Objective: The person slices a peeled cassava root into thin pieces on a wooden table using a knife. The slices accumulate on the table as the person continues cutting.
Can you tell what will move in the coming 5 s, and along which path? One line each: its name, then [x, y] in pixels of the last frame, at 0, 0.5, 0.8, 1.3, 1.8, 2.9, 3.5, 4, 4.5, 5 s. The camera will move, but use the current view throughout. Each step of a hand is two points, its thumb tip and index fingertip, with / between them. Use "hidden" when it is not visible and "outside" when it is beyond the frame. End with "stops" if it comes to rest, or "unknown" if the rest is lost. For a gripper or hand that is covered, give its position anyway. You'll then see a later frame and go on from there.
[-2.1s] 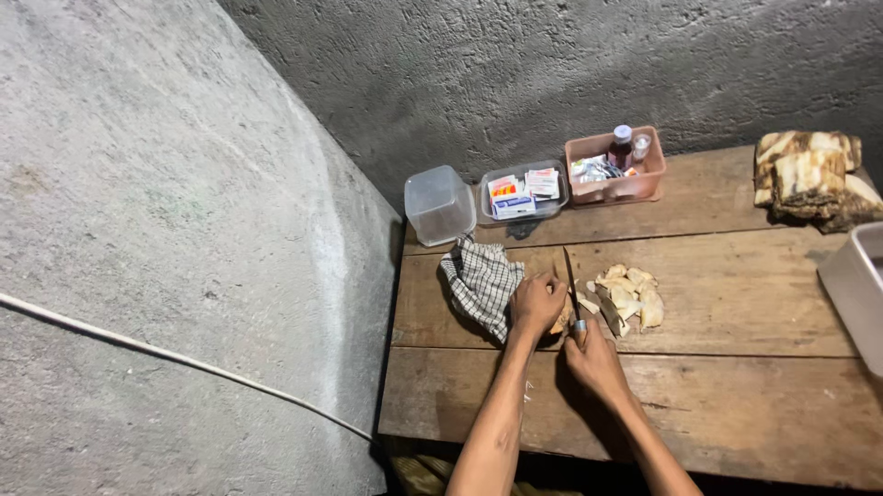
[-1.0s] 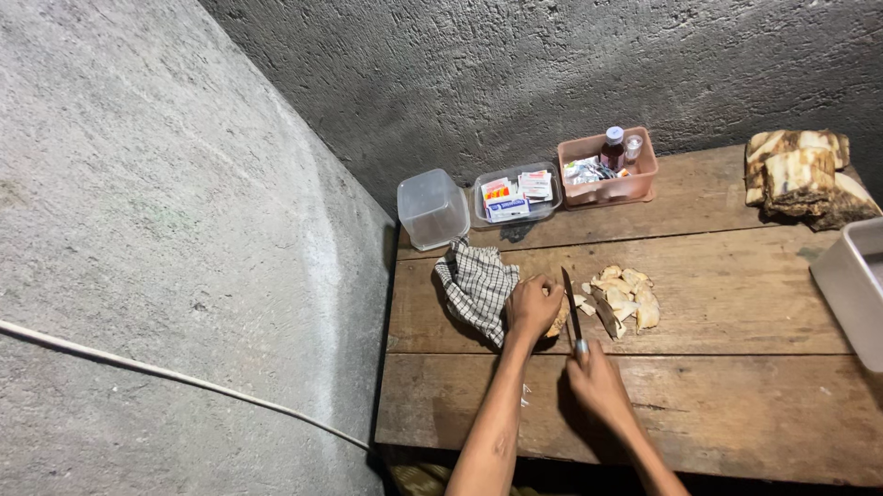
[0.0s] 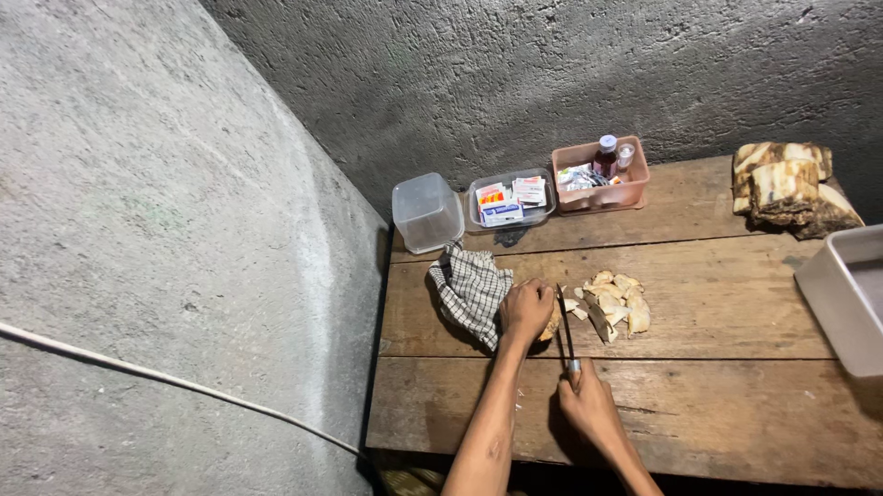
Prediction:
kitchen knife: [568, 339] [564, 319] [575, 349] [563, 312] [572, 341] [565, 334] [568, 344] [555, 302] [567, 336] [566, 334]
right hand: [566, 382]/[576, 377] [561, 357]/[573, 347] [574, 394]/[583, 386] [561, 350]/[570, 341] [570, 381]/[579, 376] [568, 380]/[575, 374] [565, 388]/[579, 375] [557, 344]/[568, 331] [563, 375]/[578, 366] [563, 377]/[576, 370]

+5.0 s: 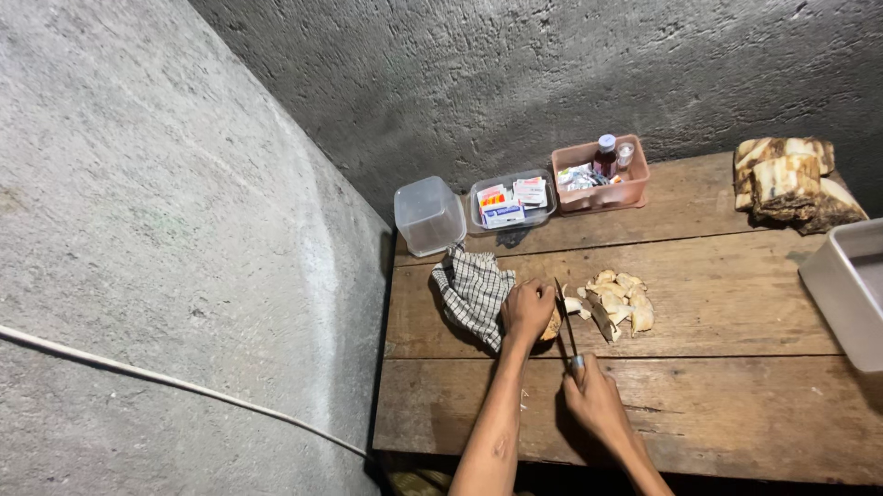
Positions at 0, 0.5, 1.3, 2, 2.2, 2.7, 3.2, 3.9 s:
kitchen knife: [570, 333] [564, 316] [567, 327] [569, 332] [567, 329] [576, 349] [569, 332] [568, 324]
right hand: [568, 376]/[580, 370] [564, 357]/[576, 347] [565, 367]/[579, 358] [567, 371]/[579, 366] [566, 366]/[577, 359] [573, 393]/[585, 389] [566, 371]/[577, 366] [565, 366]/[577, 360]

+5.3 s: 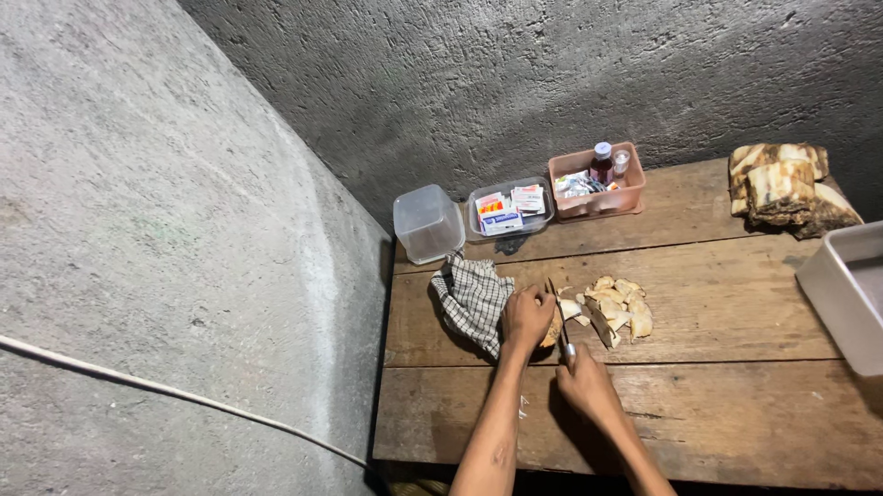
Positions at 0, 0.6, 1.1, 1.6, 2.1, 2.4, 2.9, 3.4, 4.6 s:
kitchen knife: [563, 328] [562, 334] [572, 327] [567, 322] [576, 342] [560, 312] [575, 342] [570, 322] [563, 313]
right hand: [563, 367]/[575, 360] [563, 370]/[575, 362] [573, 362]/[586, 353] [570, 364]/[577, 356] [577, 382]/[588, 374] [563, 347]/[574, 333] [577, 384]/[591, 377] [572, 363]/[581, 353] [568, 349]/[580, 335]

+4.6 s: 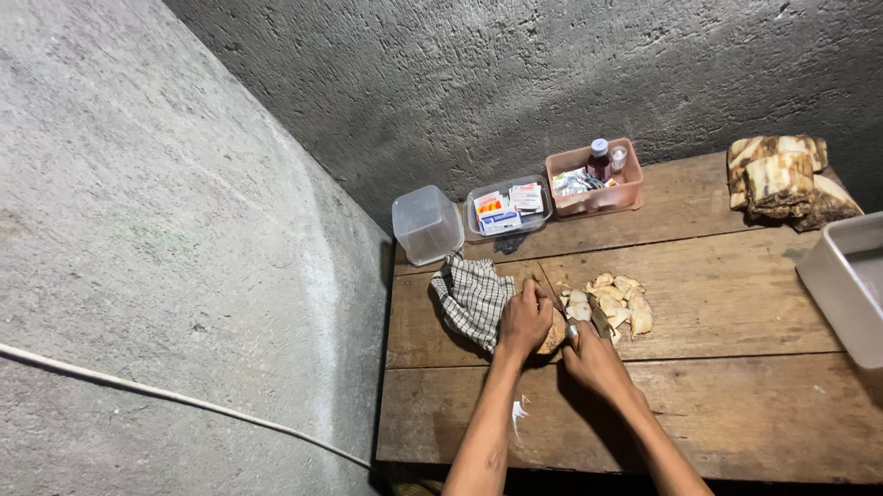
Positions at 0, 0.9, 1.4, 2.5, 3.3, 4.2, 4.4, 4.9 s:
kitchen knife: [561, 311] [561, 310] [575, 342] [561, 317] [569, 349] [562, 334] [564, 337] [581, 358]
left hand: [545, 298]/[539, 294] [542, 291]/[539, 297] [541, 291]/[538, 300] [533, 289]/[529, 297] [530, 289]/[526, 296] [524, 288]/[520, 293] [521, 287]/[519, 292] [516, 285]/[517, 297]
right hand: [567, 348]/[578, 333] [569, 353]/[576, 334] [576, 384]/[589, 380] [559, 356]/[571, 347] [567, 393]/[579, 392] [561, 375]/[573, 372] [563, 376]/[575, 373] [597, 401]/[608, 387]

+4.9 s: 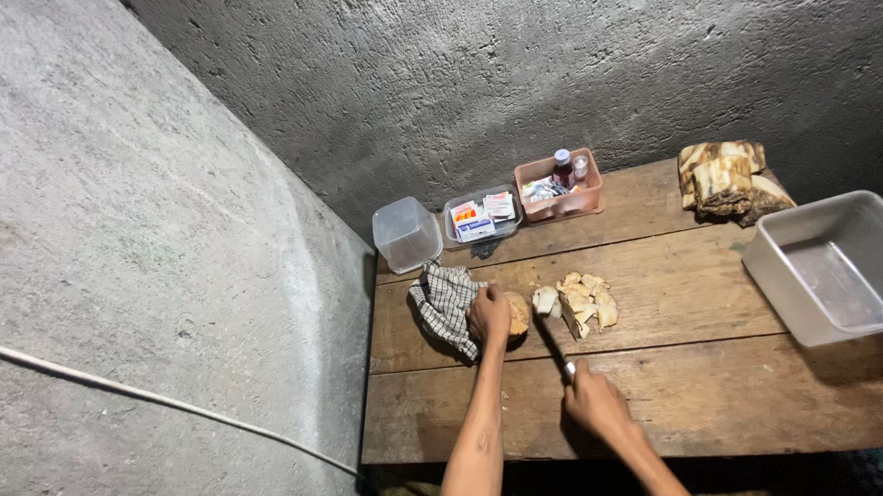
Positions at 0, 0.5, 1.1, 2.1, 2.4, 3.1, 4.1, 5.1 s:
kitchen knife: [555, 347] [543, 326] [527, 316] [528, 324] [537, 326] [535, 312] [536, 329] [540, 334]
left hand: [492, 282]/[494, 294] [506, 284]/[501, 293] [503, 287]/[501, 293] [504, 283]/[503, 293] [504, 285]/[503, 292] [504, 284]/[502, 292] [505, 284]/[501, 290] [509, 293]/[505, 297]
right hand: [570, 386]/[580, 373] [547, 367]/[560, 363] [537, 358]/[549, 344] [539, 366]/[550, 353] [543, 367]/[555, 358] [537, 354]/[545, 351] [539, 365]/[544, 363] [551, 380]/[562, 362]

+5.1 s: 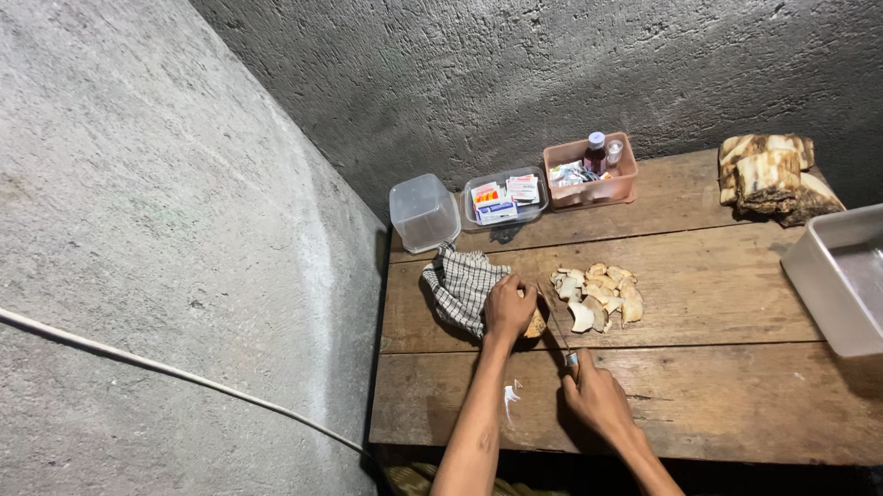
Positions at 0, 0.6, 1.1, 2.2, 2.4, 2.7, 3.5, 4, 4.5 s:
kitchen knife: [559, 331] [555, 317] [549, 297] [569, 333] [555, 308] [569, 345] [574, 351] [567, 330] [557, 313]
right hand: [567, 379]/[580, 361] [555, 360]/[568, 348] [554, 337]/[566, 326] [572, 376]/[579, 373] [560, 345]/[570, 337] [574, 388]/[583, 382] [581, 396]/[590, 392] [572, 373]/[580, 368] [565, 354]/[571, 337]

